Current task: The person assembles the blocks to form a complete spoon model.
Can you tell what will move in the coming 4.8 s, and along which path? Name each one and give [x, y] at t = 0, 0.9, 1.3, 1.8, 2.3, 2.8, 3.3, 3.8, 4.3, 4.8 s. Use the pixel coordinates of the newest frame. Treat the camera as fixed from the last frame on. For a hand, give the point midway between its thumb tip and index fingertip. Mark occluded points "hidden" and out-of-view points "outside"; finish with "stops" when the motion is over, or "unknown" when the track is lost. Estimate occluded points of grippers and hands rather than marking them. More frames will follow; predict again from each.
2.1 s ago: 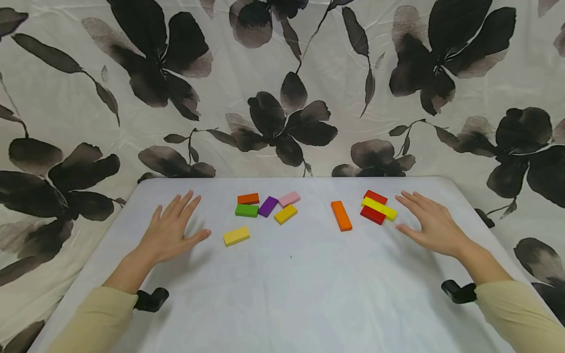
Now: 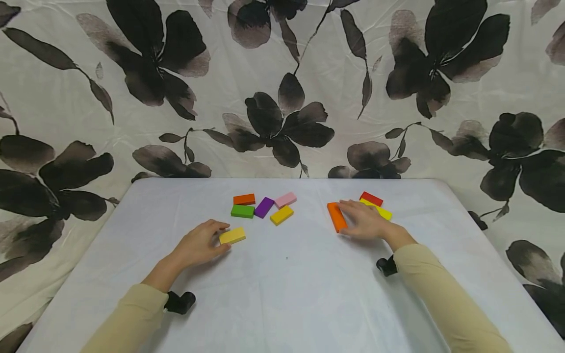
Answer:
long orange block: [337, 218] [336, 217] [335, 217] [333, 219] [327, 224] [319, 235] [313, 251] [308, 263] [306, 267] [305, 267]
right hand: [325, 217] [319, 218] [319, 217] [317, 219] [311, 223] [304, 235] [297, 250] [292, 261] stops

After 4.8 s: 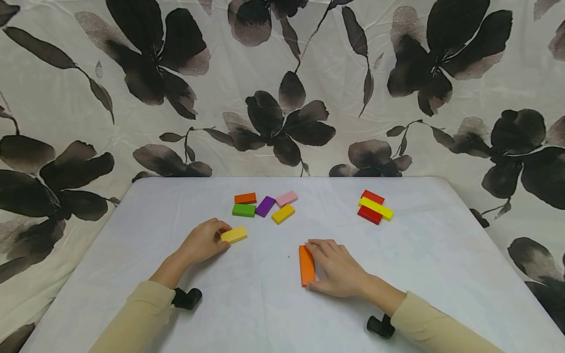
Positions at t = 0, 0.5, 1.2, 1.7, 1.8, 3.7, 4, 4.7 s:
pale yellow block: [234, 234] [234, 235] [234, 235] [234, 234] [235, 234] [300, 237] stops
left hand: [219, 237] [220, 237] [220, 237] [220, 236] [221, 236] [285, 235] stops

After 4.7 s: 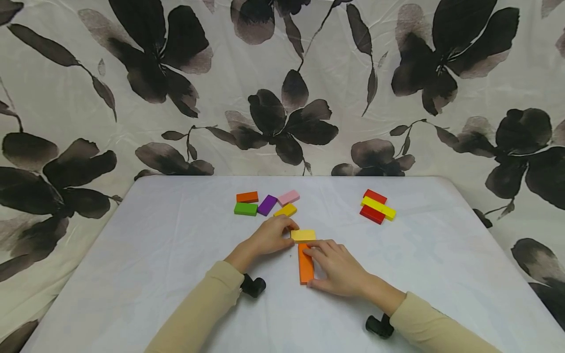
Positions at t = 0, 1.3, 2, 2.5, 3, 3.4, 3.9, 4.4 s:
right hand: [293, 265] [292, 261] [312, 238] [333, 222] [355, 213] [362, 214] stops

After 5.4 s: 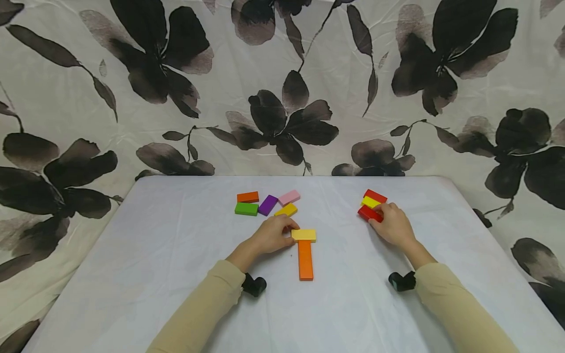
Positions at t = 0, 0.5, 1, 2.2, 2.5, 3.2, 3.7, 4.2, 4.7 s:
short red block: [370, 214] [363, 218] [354, 232] [330, 286] [327, 290] [324, 292] [323, 293] [321, 297] [313, 299]
right hand: [360, 216] [352, 220] [343, 234] [317, 287] [314, 291] [309, 287] [314, 287] [311, 293] [304, 296]

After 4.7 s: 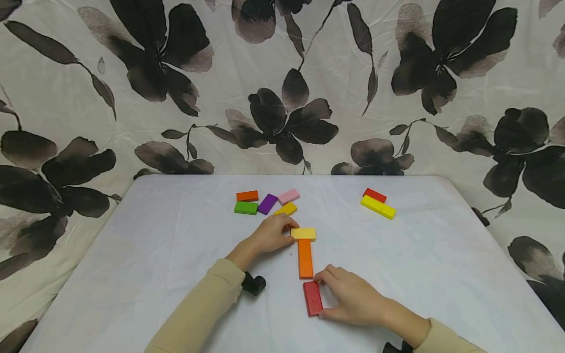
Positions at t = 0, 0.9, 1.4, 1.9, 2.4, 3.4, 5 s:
left hand: [285, 233] [285, 233] [285, 233] [285, 233] [285, 233] [286, 235] [295, 258]
right hand: [304, 295] [299, 294] [296, 294] [296, 293] [296, 293] [313, 270] [356, 209]

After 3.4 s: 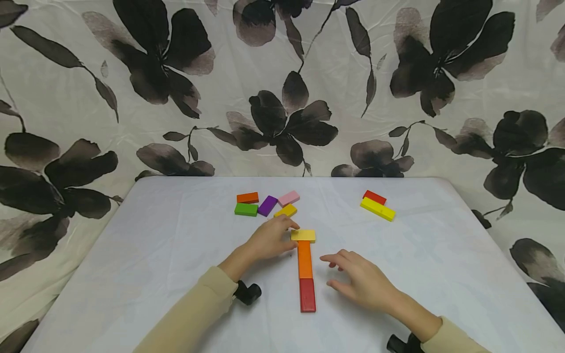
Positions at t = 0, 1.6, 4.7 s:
left hand: [286, 236] [295, 260] unknown
right hand: [312, 271] [356, 210] unknown

